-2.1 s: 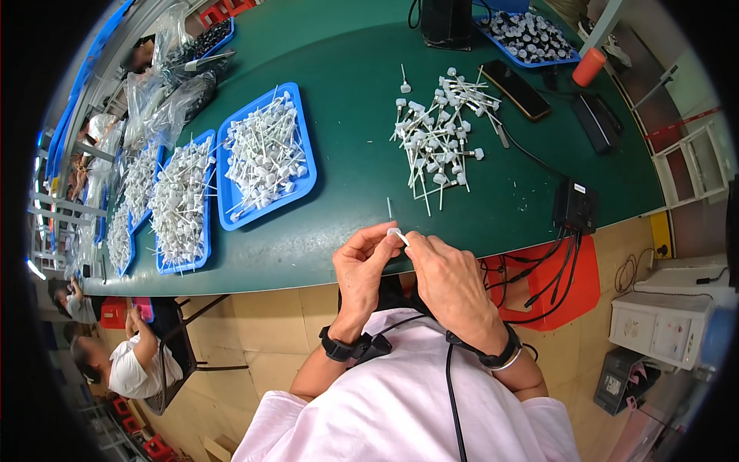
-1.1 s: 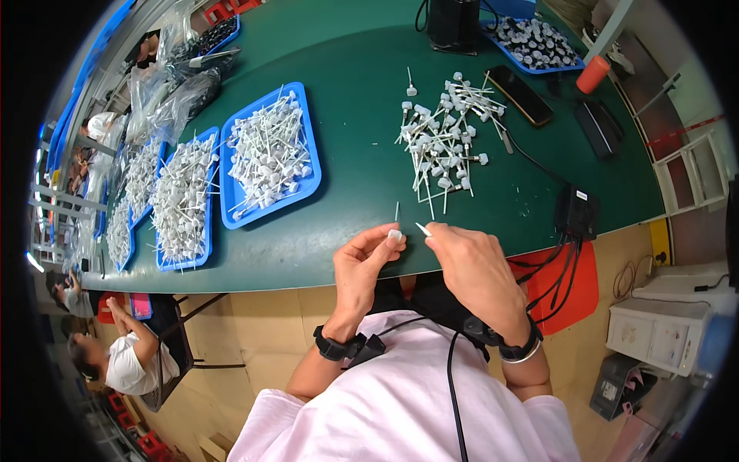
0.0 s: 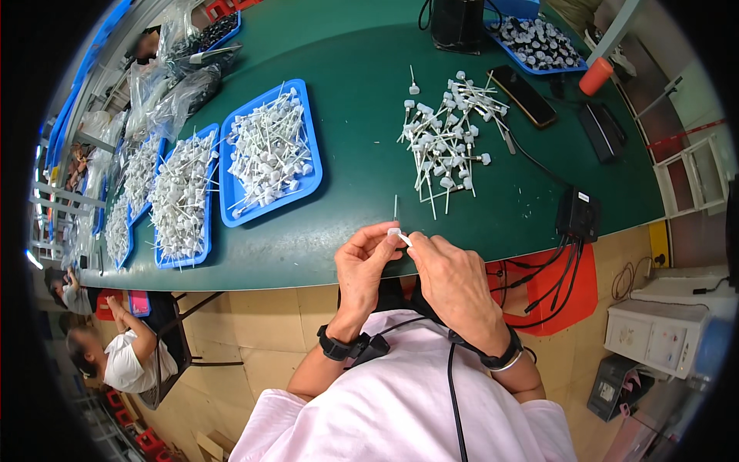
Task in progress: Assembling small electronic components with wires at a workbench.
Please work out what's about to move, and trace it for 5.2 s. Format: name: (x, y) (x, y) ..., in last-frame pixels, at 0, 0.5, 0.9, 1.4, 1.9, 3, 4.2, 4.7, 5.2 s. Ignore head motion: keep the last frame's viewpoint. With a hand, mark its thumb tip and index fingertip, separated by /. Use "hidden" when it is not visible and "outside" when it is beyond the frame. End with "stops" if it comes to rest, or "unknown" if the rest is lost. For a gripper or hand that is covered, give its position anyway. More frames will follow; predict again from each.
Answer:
white-tipped tweezers: (406, 239) (405, 240) (409, 240) (405, 236) (401, 238) (488, 220) (459, 91) (449, 120) (480, 154)
white wired component: hidden hidden hidden hidden hidden hidden (403, 213) (386, 234) (339, 225)
pile of white wired components: (447, 137) (447, 137) (447, 137) (447, 137) (447, 137) (447, 137) (443, 136) (416, 163) (421, 163)
left hand: (394, 236)/(395, 225) (395, 238)/(394, 226) (396, 239)/(396, 226) (396, 239)/(396, 223) (394, 240)/(394, 225) (416, 188)/(427, 174) (402, 216)/(405, 208) (387, 239)/(390, 229) (339, 228)/(339, 221)
right hand: (413, 251)/(418, 247) (412, 250)/(416, 247) (417, 249)/(422, 246) (420, 248)/(418, 237) (411, 253)/(415, 244) (495, 226)/(494, 214) (468, 101)/(459, 94) (470, 132)/(450, 103) (489, 161)/(493, 152)

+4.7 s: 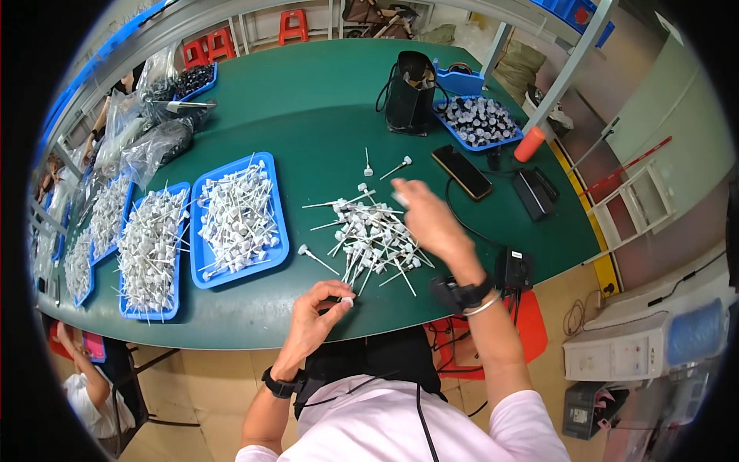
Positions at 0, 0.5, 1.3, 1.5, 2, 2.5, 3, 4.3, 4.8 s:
white-tipped tweezers: (401, 200) (426, 227) (446, 145) (422, 148) (388, 165) (377, 187) (422, 206) (349, 316) (343, 317)
white wired component: (348, 300) (305, 292) (313, 291) (309, 294) (323, 284) (334, 260) (314, 287) (332, 312) (337, 313)
left hand: (349, 304)/(351, 295) (305, 295)/(305, 289) (312, 295)/(311, 289) (309, 297)/(309, 289) (323, 289)/(321, 279) (334, 263)/(334, 254) (315, 291)/(315, 283) (334, 319)/(334, 301) (338, 322)/(339, 304)
right hand: (418, 210)/(402, 184) (434, 232)/(437, 224) (442, 154)/(444, 148) (429, 159)/(426, 152) (392, 181)/(398, 178) (388, 201)/(392, 197) (431, 216)/(435, 214) (358, 326)/(356, 311) (357, 328)/(347, 308)

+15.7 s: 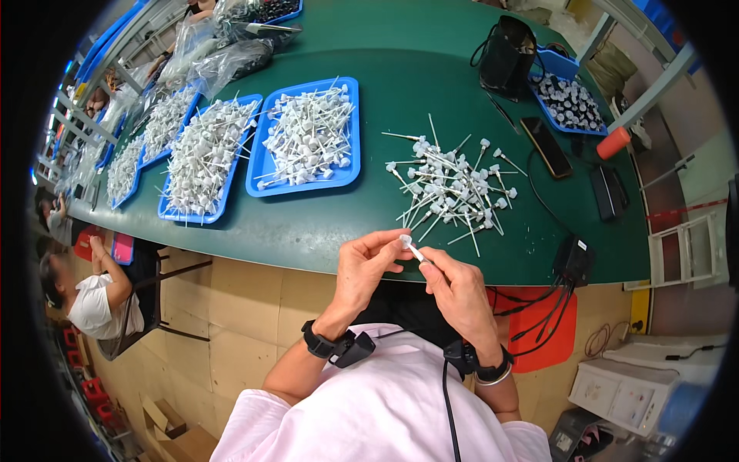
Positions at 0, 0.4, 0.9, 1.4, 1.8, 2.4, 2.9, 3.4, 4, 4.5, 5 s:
white-tipped tweezers: (417, 253) (414, 249) (411, 248) (412, 248) (410, 247) (418, 243) (429, 249) (426, 252) (447, 262) (456, 262) (425, 245)
white wired component: (391, 167) (391, 167) (391, 167) (391, 167) (391, 167) (391, 167) (391, 167) (391, 167) (391, 167) (391, 196) (391, 227)
left hand: (398, 240)/(407, 231) (396, 240)/(404, 231) (397, 242)/(404, 233) (400, 245)/(405, 235) (400, 247)/(403, 236) (399, 243)/(402, 229) (393, 239)/(399, 225) (392, 235)/(397, 227) (314, 147)/(312, 131) (387, 165)/(382, 162) (396, 237)/(391, 213)
right hand: (425, 266)/(422, 252) (418, 263)/(423, 248) (428, 264)/(423, 247) (426, 264)/(422, 244) (429, 271)/(423, 244) (435, 263)/(434, 243) (435, 263)/(438, 242) (431, 265)/(435, 244) (450, 273)/(452, 252) (460, 273)/(460, 254) (428, 258)/(431, 236)

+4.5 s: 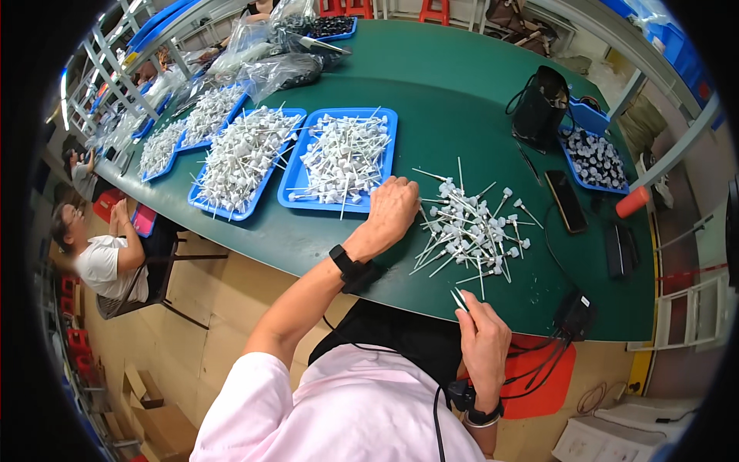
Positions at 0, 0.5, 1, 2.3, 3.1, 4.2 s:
white-tipped tweezers: (461, 301) (433, 280) (424, 281) stops
white wired component: (411, 229) (405, 259) (415, 268) stops
left hand: (412, 200)/(408, 196) (409, 269)/(408, 246) (411, 276)/(419, 262) stops
right hand: (463, 312)/(465, 294) (434, 293)/(440, 273) (428, 292)/(431, 277) (432, 292)/(431, 276) (430, 291)/(433, 280) (428, 291)/(432, 283)

